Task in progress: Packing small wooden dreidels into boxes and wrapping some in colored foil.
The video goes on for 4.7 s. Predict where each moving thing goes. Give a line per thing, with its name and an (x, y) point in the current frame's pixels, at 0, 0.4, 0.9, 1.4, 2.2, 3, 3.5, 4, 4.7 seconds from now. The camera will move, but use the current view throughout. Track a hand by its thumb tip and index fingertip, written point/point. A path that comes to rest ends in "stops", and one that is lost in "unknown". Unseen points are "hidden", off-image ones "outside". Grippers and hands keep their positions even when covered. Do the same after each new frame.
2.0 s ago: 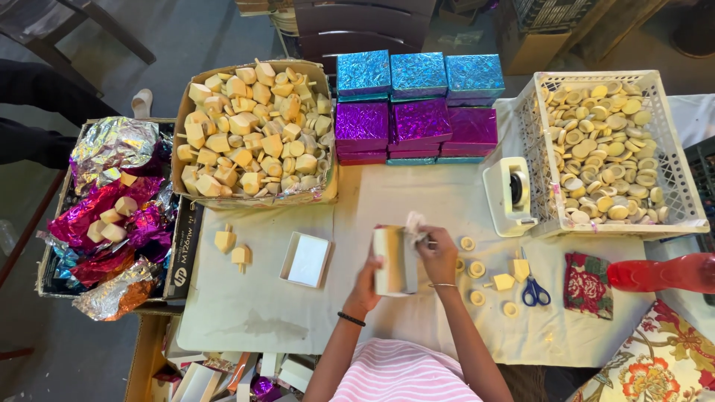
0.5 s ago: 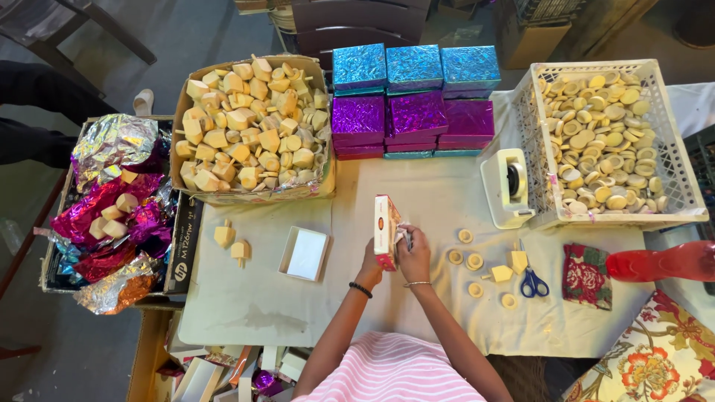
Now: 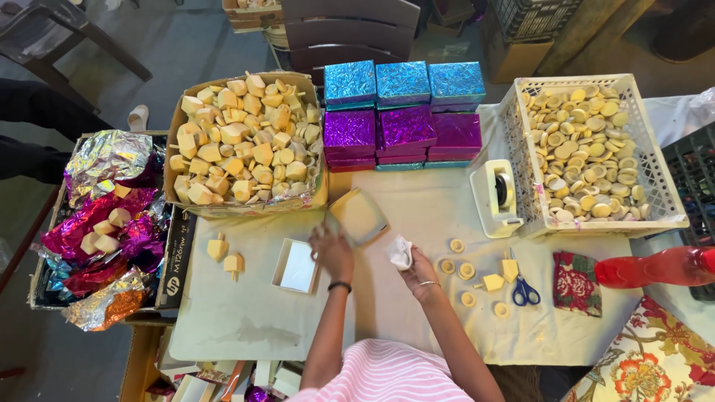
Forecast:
white box base: (296, 266) (322, 254) (370, 242) (404, 256) (396, 248) (387, 244) (403, 247) (413, 246) (399, 250)
white wiping cloth: (400, 252) (378, 244) (375, 232) (412, 233) (449, 221) (456, 228) stops
wooden dreidel: (493, 283) (493, 283) (493, 283) (493, 283) (493, 283) (400, 240) (410, 241) (413, 241) (403, 250)
wooden dreidel: (509, 269) (509, 269) (509, 269) (509, 269) (509, 269) (509, 269) (511, 270) (513, 270) (403, 241)
left hand: (342, 234)/(322, 220) (332, 261)/(326, 256) (362, 245)/(370, 235) (415, 269)/(409, 252) (399, 276)/(410, 258) (395, 280)/(398, 266) (400, 266)/(404, 256) (399, 239)/(407, 232) (380, 248)/(377, 228)
right hand: (412, 245)/(404, 242) (386, 253)/(381, 244) (375, 253)/(371, 231) (423, 235)/(403, 227) (465, 239)/(480, 224) (396, 250)/(405, 234) (491, 266)/(517, 253) (501, 275)/(518, 266) (394, 263)/(392, 246)

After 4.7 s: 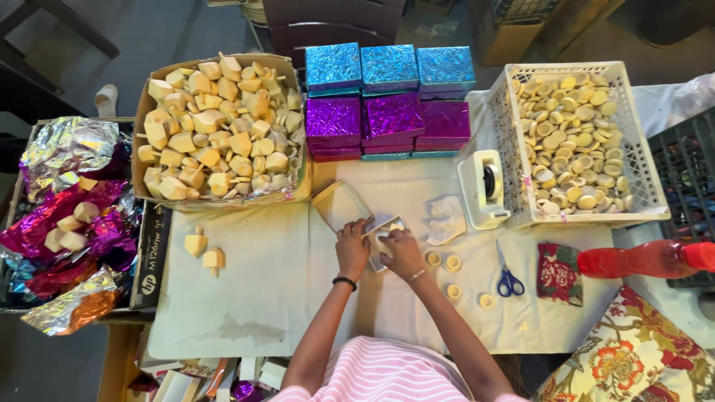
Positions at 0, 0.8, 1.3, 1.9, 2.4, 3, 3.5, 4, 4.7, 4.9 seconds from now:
printed cardboard box lid: (341, 205) (341, 205) (341, 205) (341, 205) (341, 205) (371, 193) (383, 237) (386, 247) (392, 243) (397, 242)
wooden dreidel: (390, 241) (378, 252) (378, 252) (378, 252) (378, 252) (378, 252) hidden hidden hidden hidden
small round wooden cup: (433, 259) (436, 257) hidden hidden hidden (374, 235) hidden hidden hidden hidden
small round wooden cup: (454, 291) (454, 291) (469, 285) hidden hidden (396, 248) hidden hidden hidden hidden
left hand: (367, 239)/(363, 219) (434, 270)/(443, 262) (431, 291)/(435, 278) (381, 234)/(384, 232) (377, 242)/(376, 245) (372, 214)/(373, 207) (362, 251)/(349, 249) (379, 264)/(371, 243) (320, 366)/(310, 345) (293, 375)/(274, 359)
right hand: (381, 254)/(380, 238) (455, 264)/(460, 252) (463, 286)/(467, 275) (412, 252)/(410, 241) (398, 255)/(398, 250) (433, 242)/(431, 239) (406, 246)/(410, 232) (403, 272)/(400, 251) (408, 254)/(406, 242) (416, 252)/(414, 238)

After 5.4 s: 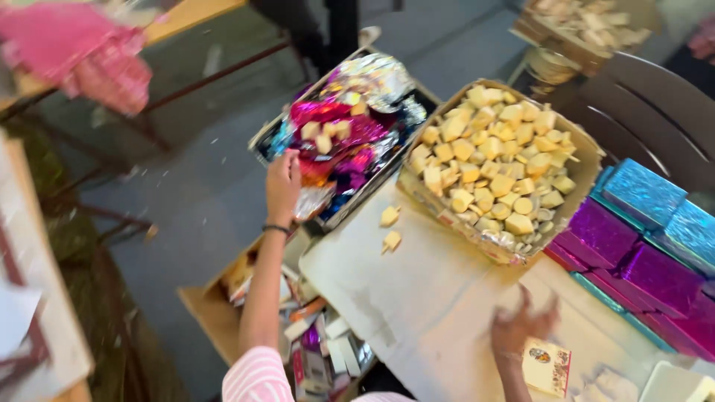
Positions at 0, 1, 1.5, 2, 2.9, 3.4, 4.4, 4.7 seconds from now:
printed cardboard box lid: (545, 367) (545, 367) (545, 367) (545, 367) (545, 367) (510, 320) stops
magenta and silver foil sheet: (326, 125) (347, 82) (367, 48) outside (477, 262) (465, 262) (511, 306) (510, 313)
left hand: (296, 160)/(298, 154) (324, 85)/(322, 87) (342, 58)/(342, 54) (333, 22)/(335, 18) (481, 321)/(489, 314) (482, 308)/(476, 289) (455, 358)/(475, 353) (450, 322)/(460, 316)
right hand: (503, 307)/(523, 283) (348, 115)/(350, 95) (319, 114)/(336, 92) (340, 125)/(346, 107) (504, 306)/(510, 306) (507, 316)/(511, 314) (528, 348)/(529, 337) (530, 358)/(530, 339)

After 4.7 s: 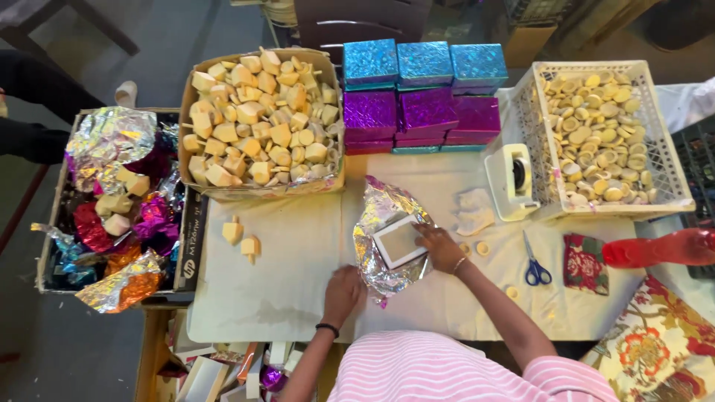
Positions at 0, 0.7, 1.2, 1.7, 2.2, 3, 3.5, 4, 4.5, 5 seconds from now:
magenta and silver foil sheet: (391, 237) (388, 246) (387, 235) (392, 252) (389, 246) (393, 242) (389, 247) (388, 242) (392, 246) (384, 248)
left hand: (362, 287)/(365, 276) (360, 234)/(351, 223) (369, 221)/(362, 210) (394, 246)/(397, 243) (392, 268)/(402, 258) (393, 256)/(381, 233) (391, 256)/(377, 233) (389, 255)/(376, 233) (389, 256)/(377, 237) (390, 281)/(377, 265)
right hand: (430, 252)/(417, 241) (411, 213)/(410, 207) (437, 272)/(437, 268) (413, 270)/(405, 256) (424, 258)/(416, 239) (396, 245)/(391, 234) (399, 212)/(401, 208) (321, 181)/(325, 177) (405, 272)/(397, 249) (404, 266)/(396, 251)

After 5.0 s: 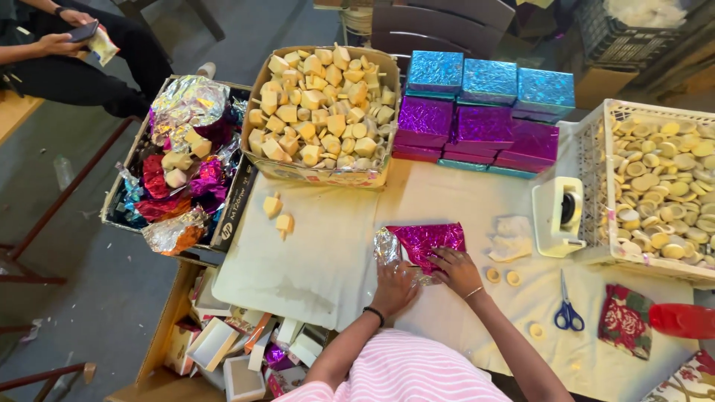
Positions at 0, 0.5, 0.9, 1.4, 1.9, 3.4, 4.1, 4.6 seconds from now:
left hand: (418, 284)/(409, 264) (440, 301)/(440, 276) (440, 301)/(441, 275) (440, 298)/(441, 275) (429, 272)/(427, 266) (430, 260)/(429, 250) (431, 254)/(424, 252) (432, 266)/(430, 253)
right hand: (435, 273)/(431, 257) (433, 265)/(428, 244) (434, 266)/(418, 237) (428, 261)/(419, 233) (423, 261)/(420, 222) (447, 256)/(449, 255) (450, 257)/(450, 254) (445, 270)/(444, 267)

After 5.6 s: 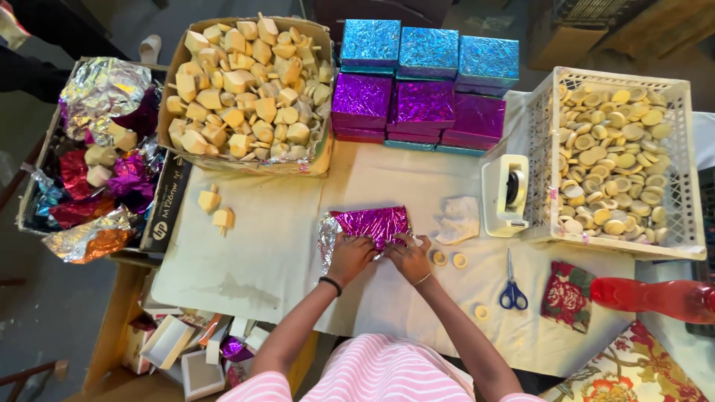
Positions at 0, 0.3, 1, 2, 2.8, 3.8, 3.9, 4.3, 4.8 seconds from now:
left hand: (376, 252)/(373, 246) (375, 248)/(371, 243) (369, 248)/(370, 246) (371, 250)/(371, 243) (370, 250)/(367, 251) (322, 247)/(324, 245) (313, 240)/(314, 238) (363, 248)/(364, 232) (361, 252)/(362, 213)
right hand: (387, 253)/(386, 252) (388, 255)/(388, 255) (385, 263)/(387, 264) (388, 263)/(385, 257) (382, 250)/(383, 250) (388, 242)/(388, 242) (387, 243)/(389, 240) (389, 238)/(389, 239) (390, 242)/(401, 223)

